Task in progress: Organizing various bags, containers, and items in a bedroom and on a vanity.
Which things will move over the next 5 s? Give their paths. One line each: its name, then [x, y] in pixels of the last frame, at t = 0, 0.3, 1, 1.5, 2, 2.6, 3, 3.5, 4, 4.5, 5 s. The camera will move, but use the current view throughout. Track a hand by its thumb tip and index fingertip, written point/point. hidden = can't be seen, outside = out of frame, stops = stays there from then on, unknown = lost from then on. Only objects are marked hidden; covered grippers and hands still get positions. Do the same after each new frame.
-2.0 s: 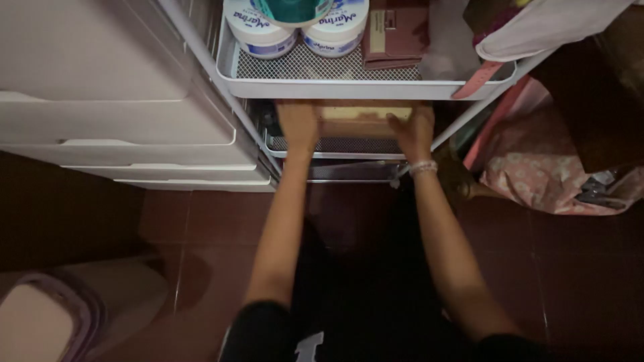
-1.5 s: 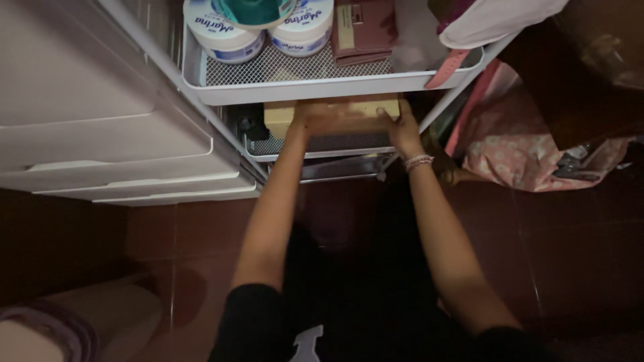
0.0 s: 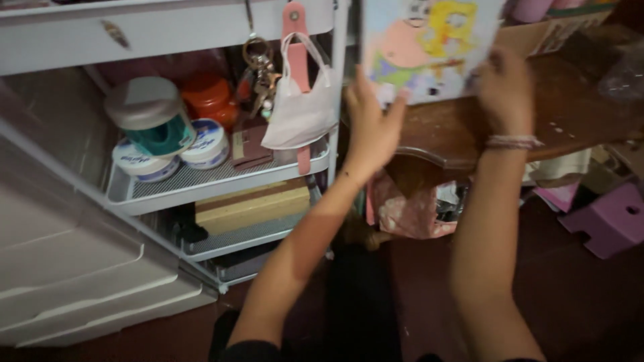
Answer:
SpongeBob canvas painting: [428, 38] [456, 95] [251, 235] [241, 199] [242, 200] [238, 200] [237, 203] [233, 215] stops
flat dark case: [247, 261] [247, 261] [247, 261] [247, 261] [247, 261] [247, 261] [247, 261] [247, 261] [247, 261] [247, 261] [271, 267]
left hand: [403, 96]/[355, 67] [385, 175]/[355, 129] [223, 284]/[220, 261] [232, 215]/[207, 198] [233, 218]/[209, 203] [219, 218]/[201, 208] [215, 221]/[201, 210] [216, 233]/[196, 219] [257, 259]/[250, 248] [253, 257]/[243, 254] [253, 280]/[233, 278]
right hand: [484, 63]/[483, 52] [545, 125]/[541, 113] [313, 237]/[309, 232] [280, 204]/[281, 190] [279, 205]/[279, 192] [283, 210]/[285, 193] [282, 213]/[285, 201] [283, 233]/[283, 207] [278, 257]/[273, 244] [283, 248]/[274, 244] [300, 261]/[308, 246]

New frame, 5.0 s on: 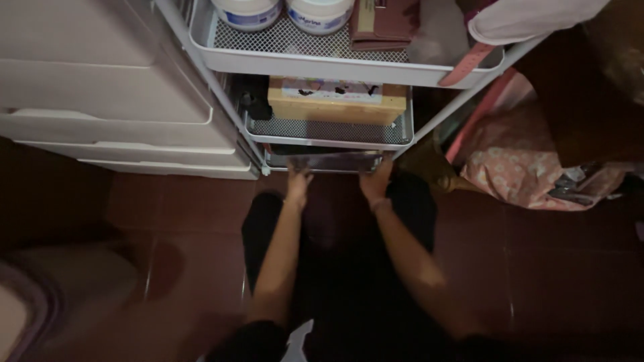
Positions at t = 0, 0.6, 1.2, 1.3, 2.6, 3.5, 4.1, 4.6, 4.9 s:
flat dark case: [337, 161] [336, 161] [335, 161] [337, 160] [302, 196] [302, 196] hidden hidden hidden
left hand: [308, 166]/[286, 157] [295, 158]/[278, 140] [294, 165]/[273, 140] [296, 163]/[276, 141] [78, 282]/[34, 296] unknown
right hand: [363, 165]/[377, 152] [381, 149]/[392, 144] [395, 147]/[395, 142] [395, 147]/[392, 143] [117, 236]/[95, 224] unknown

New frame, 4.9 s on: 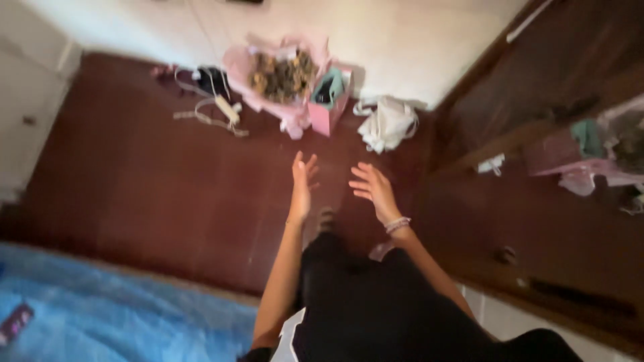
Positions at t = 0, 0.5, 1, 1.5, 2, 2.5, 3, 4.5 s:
pink paper gift bag: [330, 100] [330, 100] [330, 100] [335, 103] [341, 88] [361, 58] [377, 103] outside
left hand: [300, 165]/[299, 152] [318, 91]/[318, 90] [315, 86]/[318, 90] [310, 109]/[309, 110] [324, 97]/[324, 92] [331, 26]/[345, 34] [375, 80]/[373, 87] outside
right hand: [372, 166]/[360, 162] [376, 93]/[368, 93] [354, 82]/[350, 87] [346, 116]/[349, 120] [363, 101]/[363, 109] [391, 80]/[388, 84] [392, 125]/[384, 133] outside

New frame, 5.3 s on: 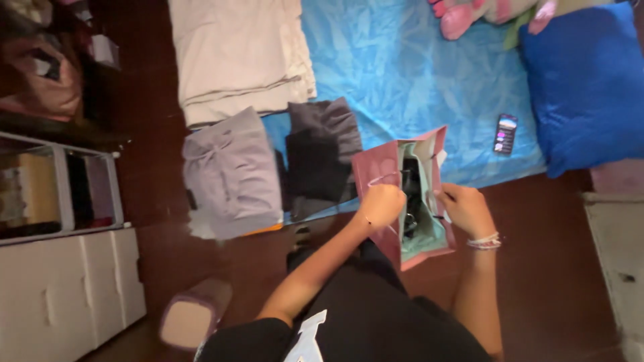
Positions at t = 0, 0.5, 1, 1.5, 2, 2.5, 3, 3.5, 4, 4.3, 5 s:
pink paper gift bag: [411, 199] [431, 154] [423, 161] [421, 160] [432, 153] [431, 153] [425, 153] [420, 156] [426, 150] [425, 152] [419, 158]
left hand: [399, 201]/[393, 202] [417, 154]/[411, 162] [408, 172]/[396, 159] [401, 178]/[377, 172] [421, 144]/[412, 130] [395, 153]/[394, 140] [405, 175]/[400, 170] [400, 179]/[397, 178] [456, 155]/[457, 149] [453, 161]/[449, 155] [442, 182]/[442, 179]
right hand: [436, 192]/[441, 194] [456, 149]/[458, 154] [449, 158]/[444, 173] [457, 150]/[452, 148] [465, 139]/[459, 119] [472, 134]/[461, 124] [451, 156]/[453, 148] [455, 166]/[455, 156] [452, 168]/[449, 160] [451, 169]/[453, 164] [456, 172]/[456, 167]

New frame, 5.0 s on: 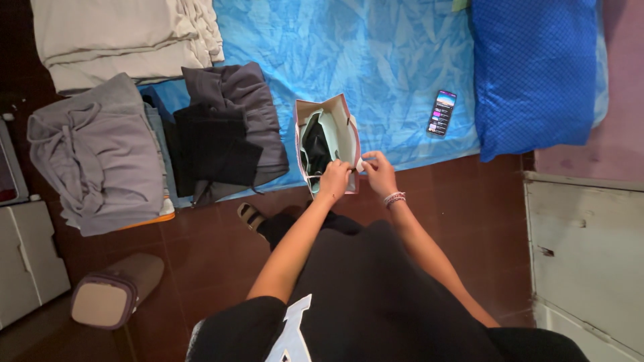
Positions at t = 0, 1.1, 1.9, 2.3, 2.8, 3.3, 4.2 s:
left hand: [351, 171]/[351, 167] [328, 163]/[325, 158] [301, 156]/[304, 158] [274, 143]/[274, 147] [292, 112]/[290, 103] [297, 123]/[294, 123] [326, 145]/[330, 136]
right hand: [363, 162]/[364, 156] [360, 148]/[365, 144] [349, 157]/[347, 153] [337, 165]/[337, 157] [318, 165]/[320, 160] [328, 161]/[331, 155] [335, 161]/[336, 152]

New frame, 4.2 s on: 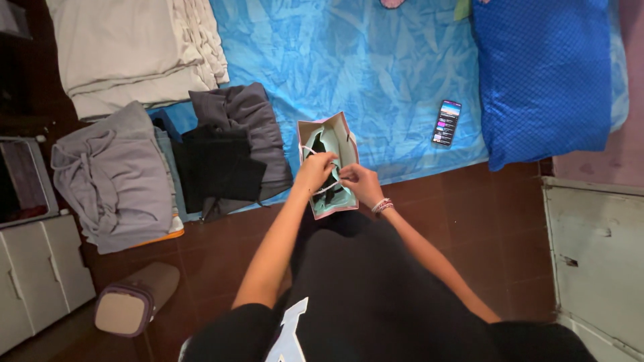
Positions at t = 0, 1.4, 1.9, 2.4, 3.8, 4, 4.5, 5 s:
left hand: [332, 166]/[335, 157] [351, 188]/[351, 181] [356, 186]/[364, 181] [362, 184]/[364, 177] [369, 185]/[373, 179] [367, 182]/[368, 174] [361, 178]/[358, 174] [354, 178]/[352, 175]
right hand: [341, 181]/[342, 172] [363, 184]/[362, 175] [364, 189]/[371, 174] [372, 181]/[377, 170] [375, 175]/[376, 174] [372, 173]/[375, 173] [362, 185]/[364, 169] [359, 183]/[360, 167]

